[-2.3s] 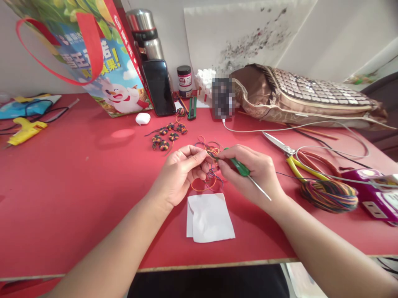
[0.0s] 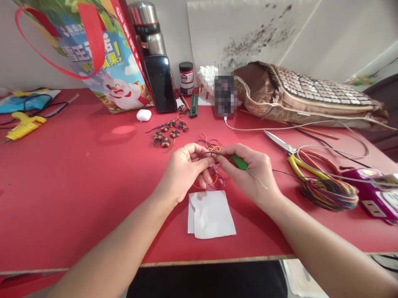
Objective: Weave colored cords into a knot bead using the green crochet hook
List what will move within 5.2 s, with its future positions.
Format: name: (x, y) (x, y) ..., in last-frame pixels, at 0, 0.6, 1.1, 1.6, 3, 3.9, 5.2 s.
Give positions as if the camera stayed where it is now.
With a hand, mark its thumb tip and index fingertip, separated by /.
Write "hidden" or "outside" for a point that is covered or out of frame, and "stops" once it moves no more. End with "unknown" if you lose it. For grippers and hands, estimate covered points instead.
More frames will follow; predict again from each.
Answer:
green crochet hook: (241, 164) (238, 163) (239, 164) (238, 161) (249, 181) (252, 178) (254, 186)
colored cord knot with loose strands: (212, 159) (211, 158) (212, 160) (213, 156) (205, 153) (207, 152) (206, 155)
left hand: (225, 158)/(210, 156) (210, 154)/(219, 152) (213, 156)/(216, 157) (215, 155)/(220, 155) (202, 144)/(204, 148) (208, 145)/(206, 151) (205, 151)/(198, 156)
right hand: (218, 158)/(217, 160) (218, 158)/(216, 159) (218, 158)/(216, 159) (218, 154)/(218, 158) (226, 169)/(217, 165) (228, 164)/(220, 158) (229, 168)/(219, 169)

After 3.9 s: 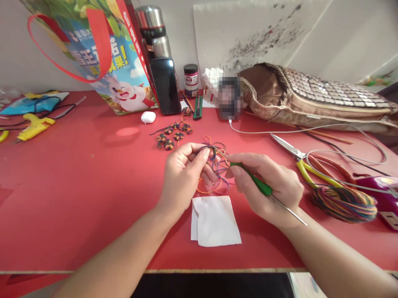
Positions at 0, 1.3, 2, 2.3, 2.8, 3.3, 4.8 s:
green crochet hook: (261, 185) (262, 194) (260, 189) (249, 182) (251, 171) (263, 163) (263, 175)
colored cord knot with loose strands: (213, 156) (212, 160) (214, 159) (215, 160) (218, 157) (222, 160) (221, 161)
left hand: (214, 149)/(211, 155) (210, 155)/(203, 160) (213, 154)/(206, 160) (217, 153)/(211, 160) (215, 151)/(211, 157) (222, 154)/(217, 158) (212, 152)/(213, 156)
right hand: (235, 170)/(226, 163) (236, 173)/(225, 174) (234, 171)/(225, 171) (228, 171)/(220, 157) (228, 162)/(223, 151) (240, 157)/(236, 156) (236, 167)/(227, 166)

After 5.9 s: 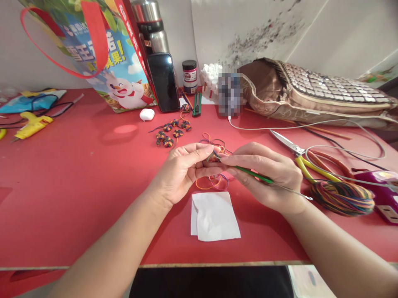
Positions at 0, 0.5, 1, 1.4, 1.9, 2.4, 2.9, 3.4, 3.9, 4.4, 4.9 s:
colored cord knot with loose strands: (217, 157) (220, 158) (219, 157) (219, 156) (221, 160) (220, 160) (220, 159) (220, 161) (222, 160) (224, 164) (225, 158)
left hand: (216, 148)/(221, 151) (223, 154)/(220, 149) (222, 148)/(223, 148) (218, 154)/(219, 146) (221, 158)/(222, 151) (225, 158)/(224, 148) (222, 153)/(216, 144) (223, 157)/(209, 155) (227, 159)/(215, 156) (234, 165)/(223, 160) (232, 157)/(226, 143)
right hand: (232, 169)/(218, 165) (235, 166)/(223, 166) (234, 166)/(222, 165) (232, 165)/(221, 162) (232, 167)/(218, 159) (231, 166)/(218, 161) (228, 166)/(224, 161) (229, 167)/(224, 167) (229, 166)/(225, 165) (229, 166)/(226, 165) (232, 162)/(231, 164)

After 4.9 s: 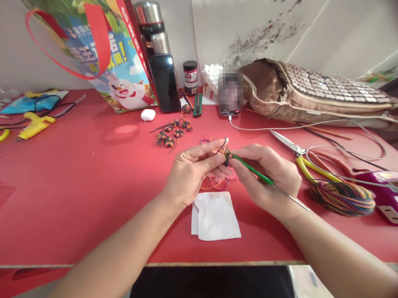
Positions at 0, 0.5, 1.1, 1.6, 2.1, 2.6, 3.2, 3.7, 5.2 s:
green crochet hook: (257, 173) (260, 177) (243, 180) (241, 177) (245, 176) (258, 172) (275, 160) (274, 157) (261, 158)
left hand: (232, 157)/(227, 142) (221, 151)/(215, 136) (220, 149)/(214, 137) (224, 150)/(216, 139) (225, 156)/(216, 153) (226, 151)/(222, 136) (222, 151)/(223, 138) (222, 154)/(226, 138) (225, 154)/(222, 143)
right hand: (232, 162)/(231, 163) (232, 165)/(233, 163) (222, 167)/(222, 158) (224, 163)/(223, 156) (225, 164)/(224, 159) (230, 162)/(229, 160) (245, 157)/(245, 159) (248, 154)/(249, 156) (240, 154)/(238, 153)

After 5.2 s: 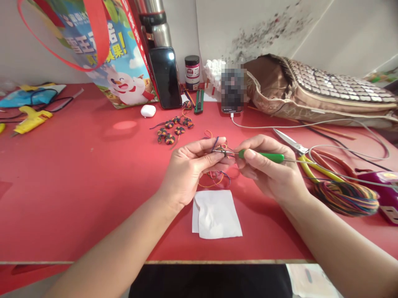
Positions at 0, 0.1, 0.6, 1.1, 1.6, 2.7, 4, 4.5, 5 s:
green crochet hook: (266, 156) (267, 157) (268, 155) (267, 158) (264, 161) (251, 174) (262, 158) (265, 157) (267, 156)
colored cord knot with loose strands: (224, 154) (224, 154) (225, 150) (224, 150) (220, 151) (221, 152) (217, 149) (215, 148) (213, 149)
left hand: (228, 152)/(225, 141) (228, 152)/(226, 140) (229, 146)/(224, 137) (231, 148)/(223, 137) (224, 146)/(216, 134) (219, 147)/(214, 134) (218, 143)/(212, 128) (216, 142)/(210, 127) (215, 141)/(210, 127)
right hand: (244, 151)/(242, 151) (245, 152)/(241, 152) (246, 148)/(245, 150) (244, 149)/(242, 150) (241, 150)/(240, 150) (227, 165)/(225, 153) (246, 152)/(232, 143) (246, 150)/(233, 143) (248, 151)/(236, 143)

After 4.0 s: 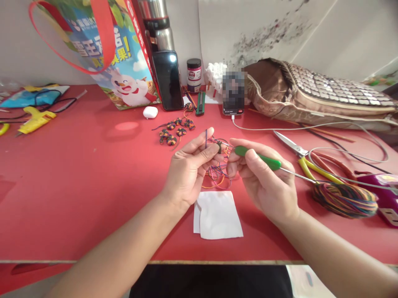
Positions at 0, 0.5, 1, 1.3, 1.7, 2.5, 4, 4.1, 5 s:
green crochet hook: (264, 160) (267, 158) (269, 157) (275, 157) (279, 154) (268, 153) (239, 184) (237, 182) (256, 160)
left hand: (220, 144)/(214, 130) (218, 144)/(212, 128) (218, 143)/(213, 129) (217, 148)/(215, 133) (219, 154)/(217, 139) (228, 156)/(225, 135) (229, 154)/(220, 134) (230, 154)/(220, 133) (222, 150)/(215, 129)
right hand: (248, 153)/(234, 144) (248, 151)/(235, 144) (250, 153)/(238, 145) (254, 153)/(243, 148) (260, 151)/(247, 151) (249, 145)/(239, 144) (227, 167)/(214, 153) (226, 167)/(213, 151) (236, 154)/(225, 151)

